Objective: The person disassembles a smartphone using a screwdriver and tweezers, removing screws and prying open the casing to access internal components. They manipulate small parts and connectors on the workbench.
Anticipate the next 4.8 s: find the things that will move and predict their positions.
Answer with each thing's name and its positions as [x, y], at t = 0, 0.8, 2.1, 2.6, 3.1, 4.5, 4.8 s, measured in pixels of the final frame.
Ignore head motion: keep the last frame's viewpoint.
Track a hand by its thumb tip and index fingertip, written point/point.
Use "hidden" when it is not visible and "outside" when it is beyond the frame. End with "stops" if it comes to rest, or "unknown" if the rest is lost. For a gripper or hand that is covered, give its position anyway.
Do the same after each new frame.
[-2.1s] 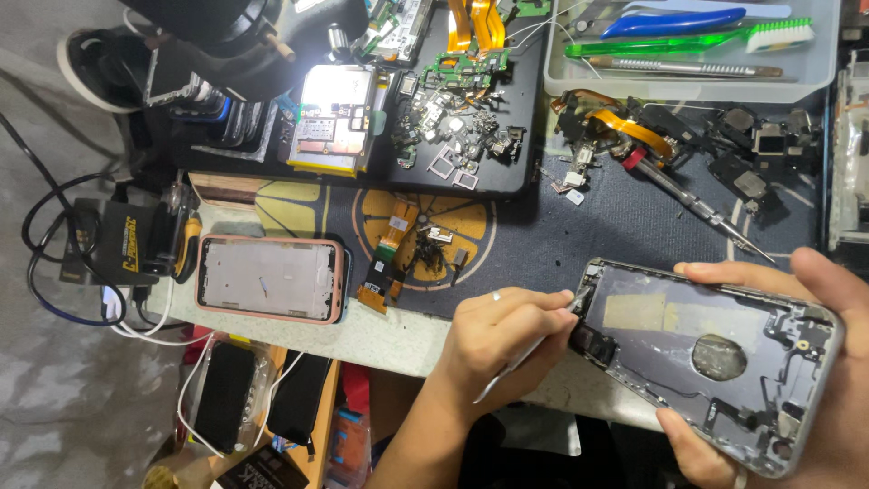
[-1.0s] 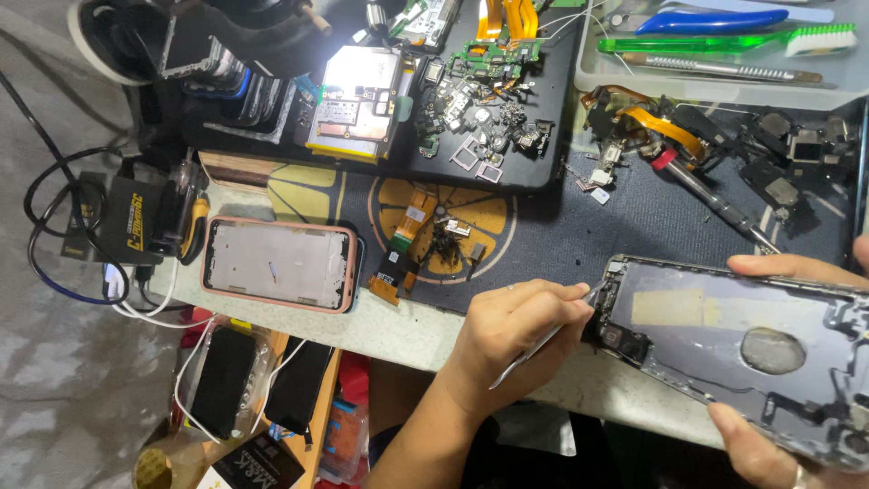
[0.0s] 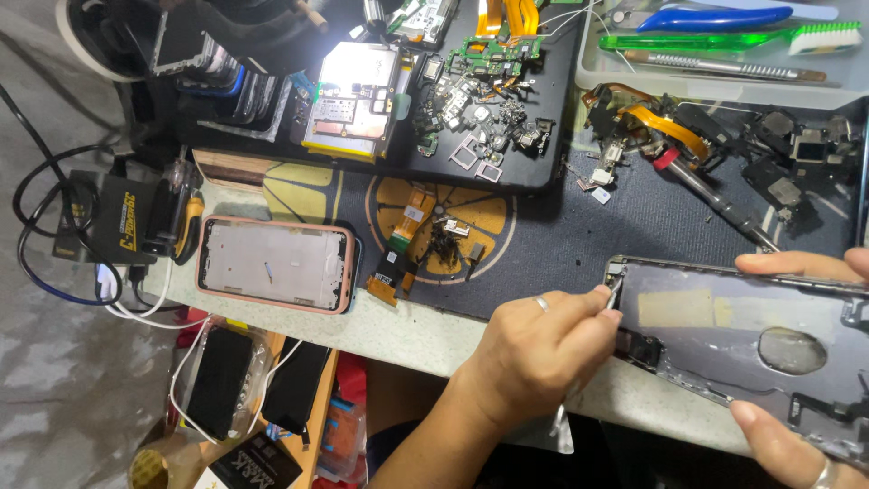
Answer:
gray open phone housing: [755, 350] [755, 354] [771, 309] stops
thin metal pry tool: [584, 360] [579, 357] [563, 358] [559, 337] [551, 325] [552, 314] [552, 312]
left hand: [607, 331]/[609, 317] [614, 314]/[602, 319] [596, 325]/[591, 321] [599, 310]/[584, 310] [597, 302]/[575, 303] [601, 298]/[578, 298] [596, 298]/[578, 295]
right hand: [726, 395]/[820, 247] [715, 387]/[822, 261] [774, 365]/[838, 230] [766, 365]/[819, 234] [757, 363]/[812, 238] [771, 370]/[823, 240] [765, 367]/[820, 239]

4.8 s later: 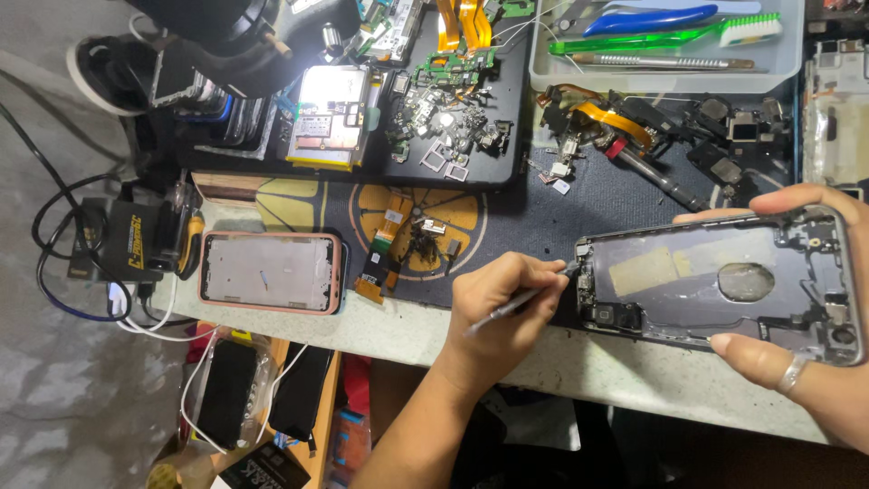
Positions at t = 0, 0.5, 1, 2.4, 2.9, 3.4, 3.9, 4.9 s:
gray open phone housing: [718, 285] [723, 283] [726, 283] [727, 325] [740, 345] [738, 347] [742, 351] [741, 340]
thin metal pry tool: [523, 299] [527, 312] [524, 301] [533, 336] [536, 343] [538, 352] [544, 357] [547, 354]
left hand: [562, 283]/[544, 281] [572, 286]/[549, 287] [571, 277]/[547, 281] [571, 293]/[548, 298] [575, 299]/[552, 301] [582, 299]/[560, 301] [580, 300]/[556, 312] [580, 297]/[563, 307]
right hand: [719, 335]/[755, 212] [721, 339]/[753, 215] [724, 338]/[769, 217] [750, 388]/[811, 283] [756, 413]/[776, 322] [763, 408]/[811, 315] [761, 413]/[794, 320] [756, 401]/[796, 310]

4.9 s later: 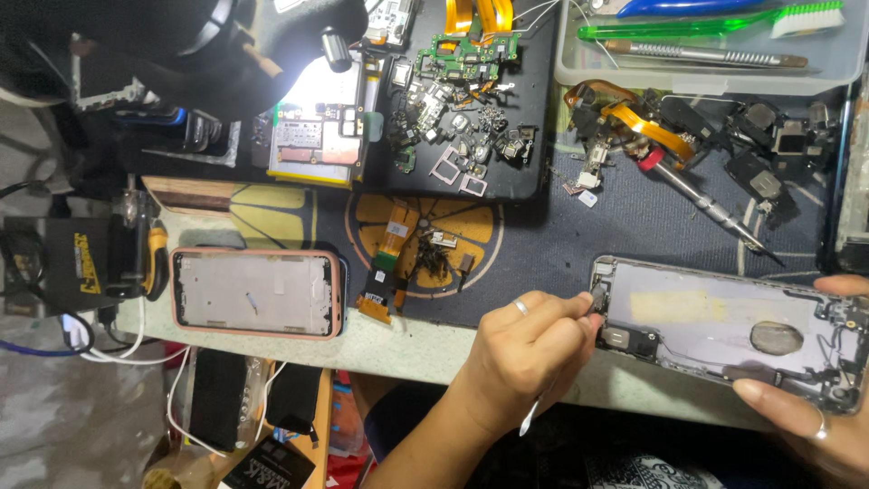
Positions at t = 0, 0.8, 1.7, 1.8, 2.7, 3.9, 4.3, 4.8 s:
gray open phone housing: [730, 330] [722, 312] [712, 322] [718, 326] [717, 318] [711, 323] stops
thin metal pry tool: [553, 374] [506, 302] hidden hidden [547, 263] stops
red-capped precision screwdriver: [707, 205] [707, 205] [765, 200] [766, 205] [521, 267] [560, 301] stops
left hand: [593, 320]/[576, 334] [514, 302]/[517, 294] [736, 208]/[763, 160] [734, 214]/[761, 175] [506, 276]/[450, 240] [555, 297]/[546, 292] [566, 299]/[550, 290] [558, 297]/[549, 291]
right hand: [742, 390]/[786, 301] [737, 371]/[815, 275] [720, 375]/[808, 266] [726, 377]/[809, 271] [730, 377]/[819, 281] [722, 377]/[802, 277] stops

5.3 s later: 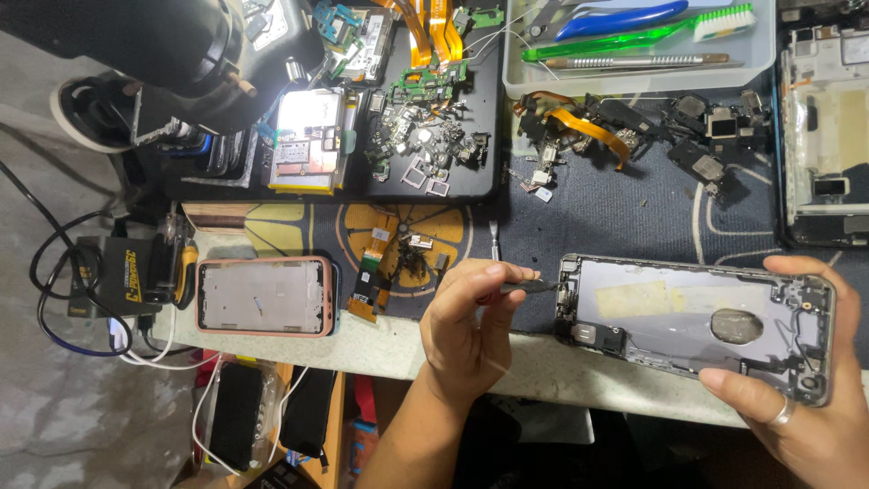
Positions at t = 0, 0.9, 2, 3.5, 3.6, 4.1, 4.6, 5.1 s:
red-capped precision screwdriver: [515, 287] [515, 288] [517, 288] [521, 288] [515, 289] [492, 246] [490, 251] [507, 288]
left hand: [518, 285]/[493, 270] [518, 285]/[496, 268] [525, 282]/[503, 267] [537, 289]/[509, 276] [533, 283]/[500, 264] [502, 248]/[456, 198] [498, 249]/[451, 201] [524, 286]/[488, 266]

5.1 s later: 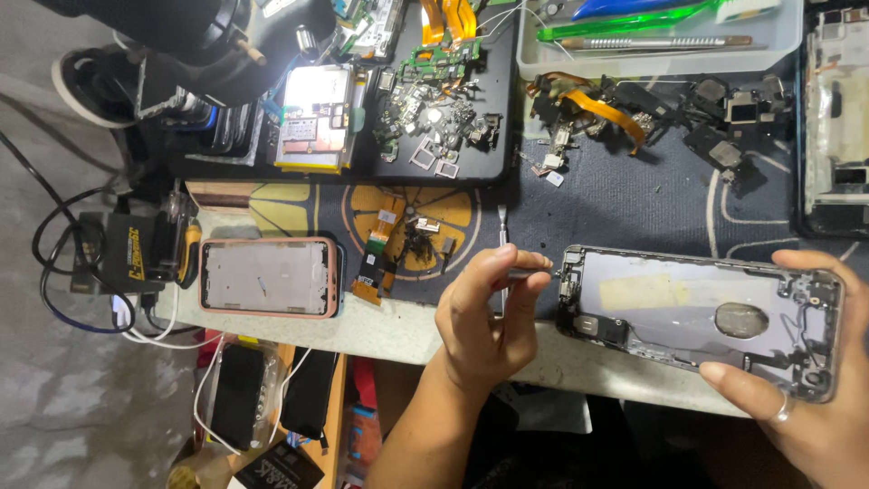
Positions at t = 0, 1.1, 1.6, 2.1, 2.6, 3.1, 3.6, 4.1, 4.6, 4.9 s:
red-capped precision screwdriver: [517, 273] [518, 263] [525, 279] [540, 277] [537, 262] [504, 238] [508, 261] [507, 242] [514, 264] [520, 266]
left hand: [535, 271]/[499, 250] [536, 269]/[502, 236] [542, 276]/[507, 266] [555, 277]/[524, 267] [556, 264]/[518, 236] [525, 240]/[467, 190] [538, 260]/[485, 231] [534, 249]/[477, 204] [532, 260]/[479, 231] [544, 264]/[497, 241]
right hand: [711, 370]/[780, 264] [711, 369]/[778, 269] [711, 370]/[780, 269] [711, 370]/[783, 265] [707, 368]/[784, 264] [711, 374]/[776, 268] [702, 352]/[781, 250] [710, 358]/[783, 251] [715, 358]/[791, 250] [716, 359]/[791, 249]

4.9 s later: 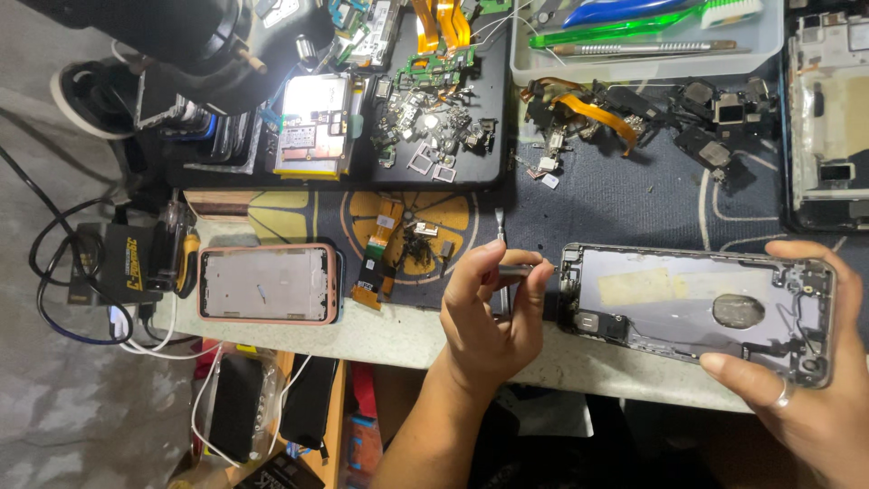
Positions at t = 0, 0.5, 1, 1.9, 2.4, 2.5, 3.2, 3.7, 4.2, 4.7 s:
gray open phone housing: [697, 311] [695, 310] [692, 309] [691, 306] [694, 301] [692, 300] [694, 300] [694, 302] [684, 300] [691, 293]
red-capped precision screwdriver: [517, 270] [525, 269] [534, 277] [575, 307] [621, 356] [621, 356] [512, 272] [553, 290] [498, 259] [584, 182]
left hand: [541, 268]/[495, 246] [548, 268]/[508, 247] [555, 267]/[521, 257] [591, 305]/[609, 304] [626, 361]/[685, 406] [625, 361]/[682, 404] [543, 269]/[482, 277] [582, 270]/[543, 303] [527, 257]/[464, 273] [573, 197]/[542, 156]
right hand: [711, 360]/[779, 250] [706, 359]/[776, 250] [706, 360]/[773, 253] [705, 355]/[777, 251] [706, 356]/[777, 251] [703, 356]/[772, 252] [699, 352]/[781, 248] [694, 350]/[774, 248] [686, 352]/[780, 249] [712, 345]/[774, 236]

